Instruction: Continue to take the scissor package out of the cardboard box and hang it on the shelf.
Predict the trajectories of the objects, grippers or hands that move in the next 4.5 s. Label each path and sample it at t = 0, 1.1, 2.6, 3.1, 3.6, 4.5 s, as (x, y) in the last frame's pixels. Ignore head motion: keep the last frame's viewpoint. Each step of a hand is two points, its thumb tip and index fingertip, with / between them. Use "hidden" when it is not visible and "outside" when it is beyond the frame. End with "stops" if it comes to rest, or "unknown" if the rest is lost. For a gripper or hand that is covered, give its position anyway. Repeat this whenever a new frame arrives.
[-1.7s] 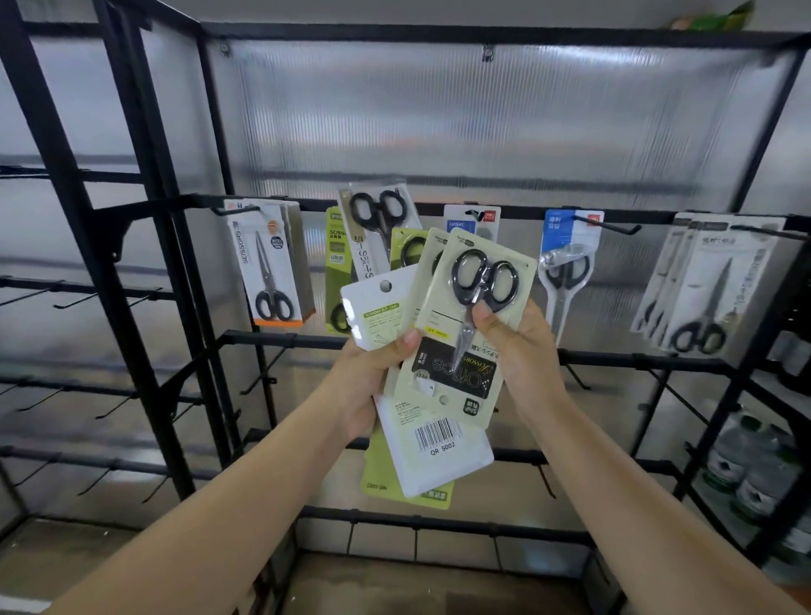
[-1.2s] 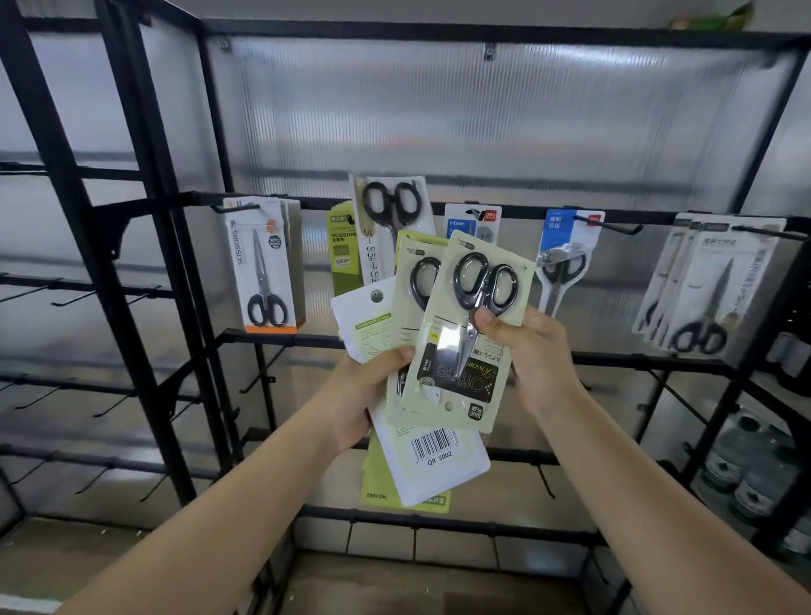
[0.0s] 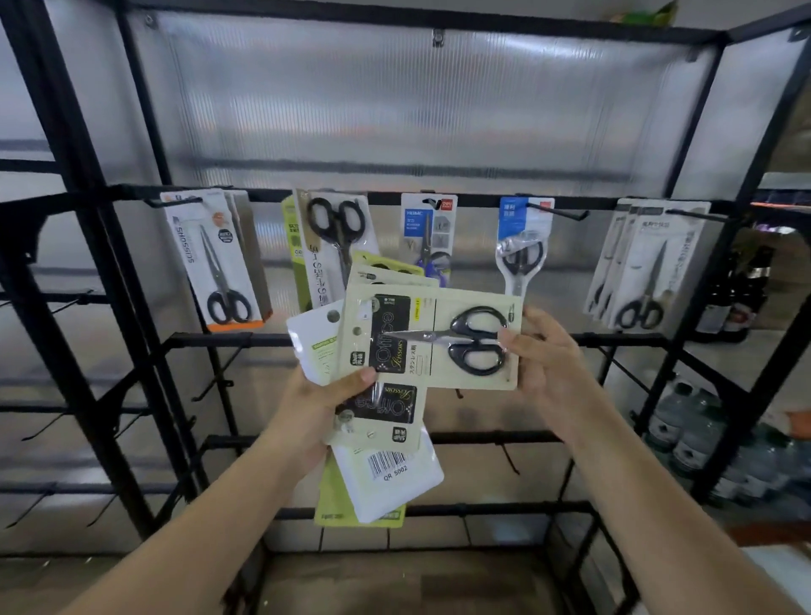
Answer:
small cream scissor package: (431, 337) (565, 411) (585, 355) stops
small cream scissor package: (380, 408) (574, 394) (693, 364) (665, 367) (666, 358) (628, 404)
white scissor package with Japanese text: (336, 243) (433, 325) (506, 309) (458, 311) (454, 319) (453, 335)
green scissor package: (378, 459) (480, 483) (546, 453) (510, 450) (509, 445) (494, 457)
green scissor package: (345, 505) (466, 525) (542, 503) (513, 521) (510, 522) (517, 418)
green scissor package: (387, 262) (470, 336) (521, 321) (495, 329) (496, 327) (492, 361)
left hand: (376, 377)/(377, 350) (469, 419)/(464, 400) (560, 391)/(509, 380) (479, 381)/(481, 380) (497, 392)/(480, 383) (478, 406)/(476, 401)
right hand: (493, 339)/(488, 306) (568, 434)/(577, 436) (532, 379)/(536, 358) (543, 368)/(553, 362) (542, 381)/(545, 375) (581, 434)/(587, 419)

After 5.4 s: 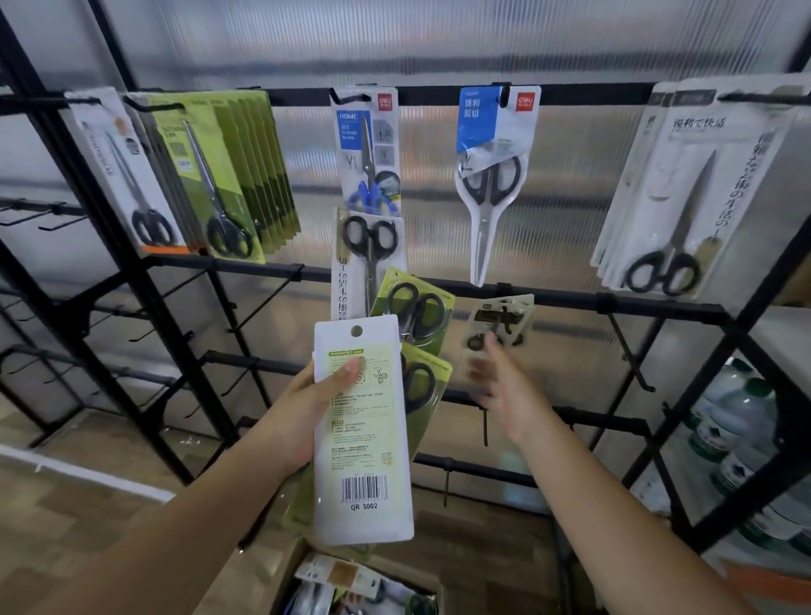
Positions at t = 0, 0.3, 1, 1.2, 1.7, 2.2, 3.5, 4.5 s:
white scissor package with Japanese text: (367, 260) (363, 248) (386, 225) (402, 248) (448, 249) (387, 282) (769, 255) outside
green scissor package: (362, 429) (368, 412) (291, 422) (275, 443) (241, 438) (302, 383) (575, 375) (518, 366)
green scissor package: (422, 393) (420, 373) (376, 390) (367, 411) (337, 390) (272, 463) (628, 288) (564, 289)
green scissor package: (413, 312) (404, 289) (385, 306) (383, 326) (348, 303) (236, 231) (530, 190) (478, 201)
left hand: (359, 369)/(373, 361) (364, 361)/(375, 350) (317, 397)/(336, 365) (313, 412)/(330, 377) (276, 390)/(297, 363) (275, 319)/(275, 301) (580, 316)/(552, 282) (518, 313)/(497, 281)
right hand: (477, 339)/(469, 347) (409, 332)/(406, 327) (421, 225)/(403, 238) (410, 258)/(411, 250) (474, 251)/(473, 248) (410, 319)/(413, 307) (784, 387)/outside outside

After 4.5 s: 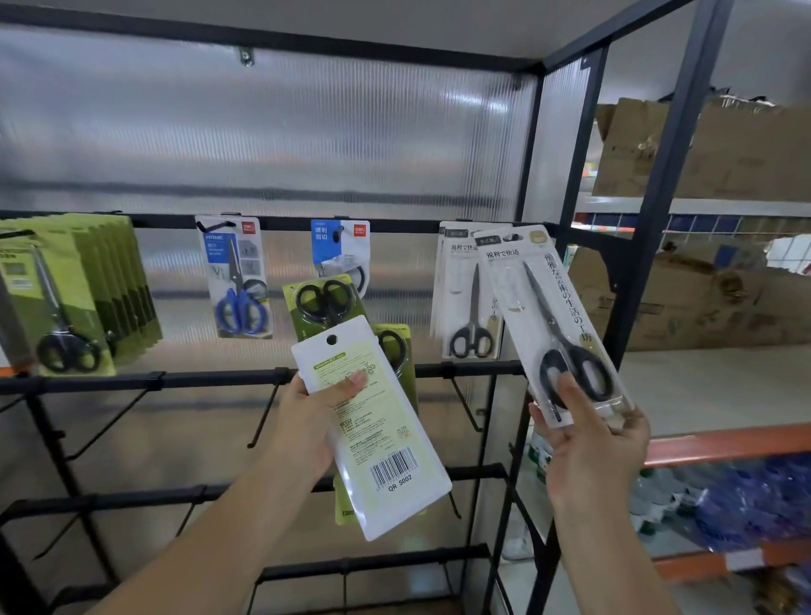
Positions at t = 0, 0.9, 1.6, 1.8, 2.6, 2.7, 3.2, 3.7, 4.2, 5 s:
white scissor package with Japanese text: (554, 327) (475, 304) stops
green scissor package: (371, 426) (345, 426) (371, 370) (408, 354) (217, 446) (184, 457) (0, 324) (12, 317) outside hidden
green scissor package: (395, 361) (375, 365) (319, 428) (313, 420) (145, 498) (72, 519) outside outside outside outside
green scissor package: (326, 304) (297, 306) (268, 333) (240, 336) (105, 371) (18, 387) outside outside outside outside
left hand: (366, 384)/(348, 361) (344, 384)/(330, 365) (319, 394)/(318, 376) (294, 396)/(294, 379) (134, 467)/(145, 445) (40, 496)/(56, 474) outside outside outside outside
right hand: (561, 375)/(602, 379) (351, 454)/(377, 410) (388, 388)/(388, 400) (398, 387)/(404, 387) (226, 490)/(243, 405) (192, 496)/(211, 410) outside/(32, 284) outside/(45, 279) outside (13, 272)/outside

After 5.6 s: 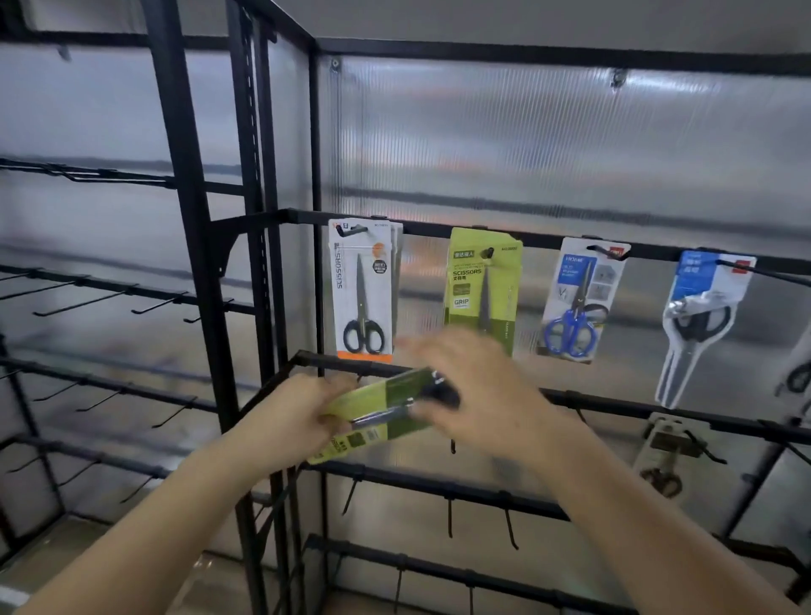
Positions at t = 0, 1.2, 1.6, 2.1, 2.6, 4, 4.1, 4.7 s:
green scissor package: (380, 413) (493, 336) (501, 338) (499, 320) (557, 275) stops
left hand: (349, 420)/(371, 407) (413, 378)/(423, 339) (414, 374)/(421, 337) (452, 332)/(458, 303) (473, 451)/(477, 440) outside outside outside
right hand: (406, 402)/(387, 333) (495, 348)/(519, 305) (497, 354)/(523, 310) (487, 365)/(495, 332) (523, 456)/(517, 430) outside outside outside

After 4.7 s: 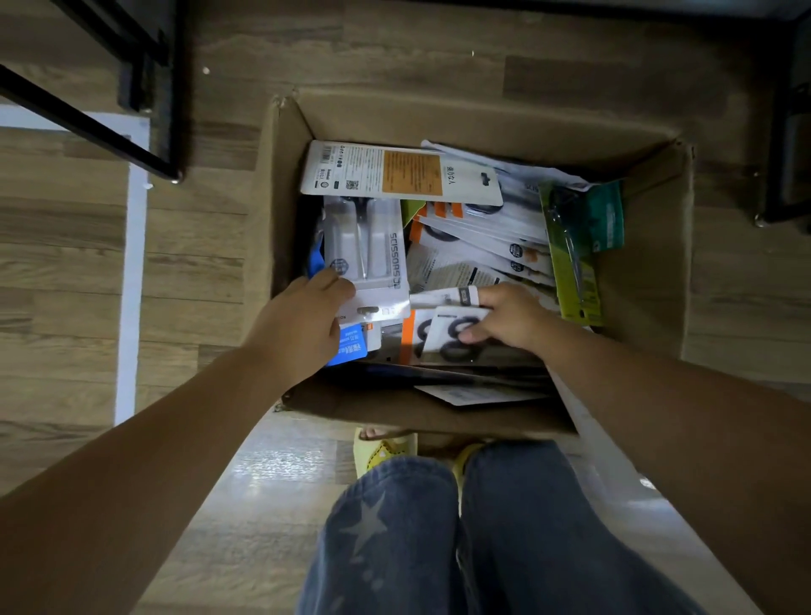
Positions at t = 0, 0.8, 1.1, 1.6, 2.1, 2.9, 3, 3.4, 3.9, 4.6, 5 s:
white scissor package with Japanese text: (466, 334) (571, 216) outside hidden hidden hidden hidden hidden hidden hidden hidden
white and orange scissor package: (414, 336) (470, 219) hidden hidden hidden hidden hidden hidden hidden hidden hidden
pair of white scissor packages: (437, 301) (402, 254) hidden hidden hidden hidden hidden hidden hidden hidden hidden
left hand: (336, 317)/(353, 284) (284, 279)/(298, 237) unknown
right hand: (459, 343)/(452, 313) (576, 162)/(557, 120) unknown

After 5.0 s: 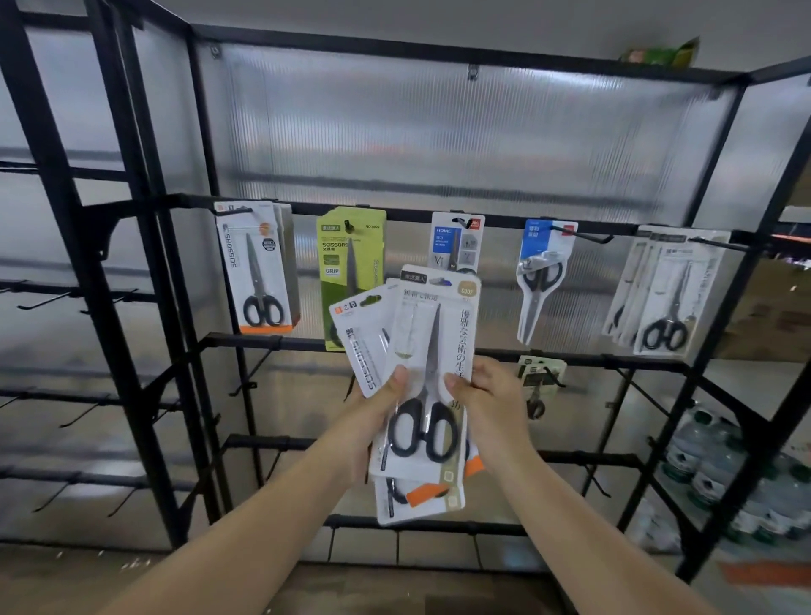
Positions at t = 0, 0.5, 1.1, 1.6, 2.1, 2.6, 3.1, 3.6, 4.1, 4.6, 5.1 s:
white scissor package with Japanese text: (428, 378) (516, 400) (726, 400) (754, 324) (740, 342) (651, 301) (651, 301) (651, 301) hidden hidden hidden
white and orange scissor package: (373, 349) (416, 409) (511, 380) (596, 337) (614, 348) (631, 341) (622, 364) (437, 346) (225, 282) (219, 281) (251, 276)
pair of white scissor packages: (412, 505) (440, 327) (550, 309) (634, 273) (638, 283) (655, 270) (591, 400) (378, 403) (127, 357) (118, 346) (126, 336)
left hand: (405, 369)/(419, 371) (420, 385)/(430, 387) (516, 361)/(523, 366) (599, 318)/(603, 323) (621, 328)/(614, 333) (638, 318)/(629, 318) (615, 388)/(597, 367) (389, 400)/(381, 374) (132, 353)/(140, 336) (116, 339)/(134, 323) (128, 331)/(141, 313)
right hand: (446, 378)/(445, 364) (536, 395)/(538, 388) (754, 400)/(791, 353) (804, 306)/outside (801, 317)/(805, 282) (668, 343)/(679, 334) (628, 398)/(646, 364) (450, 387)/(455, 325) (239, 321)/(246, 261) (229, 326)/(246, 266) (253, 310)/(271, 262)

